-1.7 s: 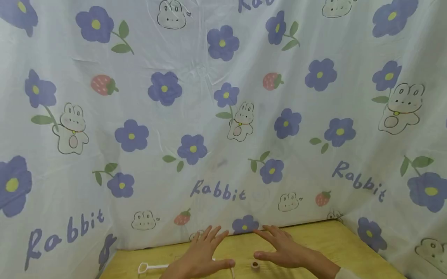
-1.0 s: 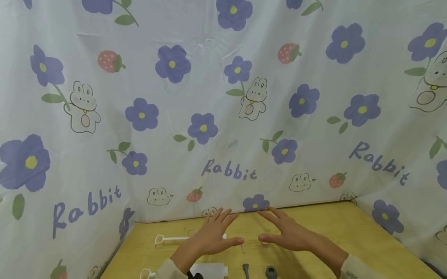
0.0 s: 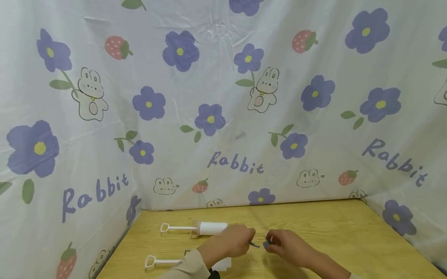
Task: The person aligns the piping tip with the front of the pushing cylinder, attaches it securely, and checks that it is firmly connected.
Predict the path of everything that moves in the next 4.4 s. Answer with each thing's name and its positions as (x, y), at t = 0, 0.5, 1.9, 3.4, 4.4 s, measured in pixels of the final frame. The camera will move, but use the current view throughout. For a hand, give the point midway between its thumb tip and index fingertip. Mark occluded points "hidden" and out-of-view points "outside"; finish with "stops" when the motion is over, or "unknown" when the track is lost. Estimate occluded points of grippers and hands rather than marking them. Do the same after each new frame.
gray piping tip: (254, 244) (237, 220) (245, 219) hidden hidden
gray coupler ring: (267, 245) (262, 222) (250, 219) (256, 217) (255, 218)
white piping syringe with gray collar: (205, 262) (205, 262) (205, 262) (206, 259) (211, 220)
left hand: (242, 242) (229, 221) (239, 220) (217, 257) (224, 218)
right hand: (258, 243) (253, 218) (241, 217) (247, 214) (247, 215)

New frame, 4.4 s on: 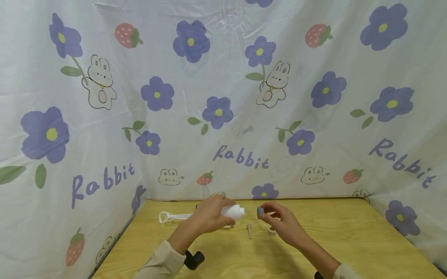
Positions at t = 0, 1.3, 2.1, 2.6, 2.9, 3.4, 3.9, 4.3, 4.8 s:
gray piping tip: hidden (263, 215) (263, 216) (263, 216) (262, 217) (262, 217) (261, 217) (261, 219) (241, 251)
gray coupler ring: (261, 212) (252, 215) (252, 216) (253, 215) (252, 215) (252, 216) (251, 217) (251, 218) (231, 250)
white piping syringe with gray collar: (217, 213) (225, 215) (225, 215) (225, 216) (224, 217) (225, 217) (223, 218) (222, 219) (206, 249)
left hand: (230, 211) (239, 215) (239, 215) (239, 216) (238, 218) (238, 217) (238, 218) (235, 219) (218, 249)
right hand: (252, 210) (243, 211) (244, 214) (242, 215) (241, 217) (241, 216) (239, 218) (240, 215) (249, 211)

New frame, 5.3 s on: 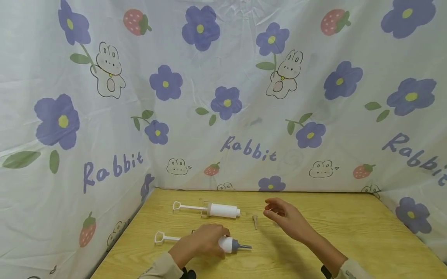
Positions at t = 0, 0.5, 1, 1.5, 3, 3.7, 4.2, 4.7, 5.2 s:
pale pink piping tip: (255, 222) (255, 222) (255, 222) hidden (241, 203) (253, 203) (254, 203) (255, 203) hidden
pale pink coupler ring: hidden (276, 223) (276, 223) (274, 220) (268, 207) (260, 204) (257, 203) (257, 204) (263, 201)
left hand: (221, 245) (230, 236) (251, 211) (254, 220) (234, 202) (248, 201) (248, 201) (249, 204) (243, 197)
right hand: (256, 205) (259, 204) (265, 213) (267, 219) (261, 203) (251, 201) (249, 200) (248, 201) (254, 198)

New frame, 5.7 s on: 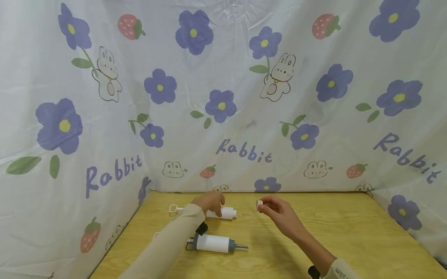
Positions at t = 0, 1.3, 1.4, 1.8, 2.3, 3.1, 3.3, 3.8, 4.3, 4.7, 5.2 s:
pale pink coupler ring: (260, 205) (267, 210) (265, 209) (259, 210) (256, 212) stops
white piping syringe with pink collar: (216, 212) (217, 207) (216, 207) (225, 210) (229, 212) stops
left hand: (218, 209) (221, 204) (221, 205) (229, 208) (234, 210) stops

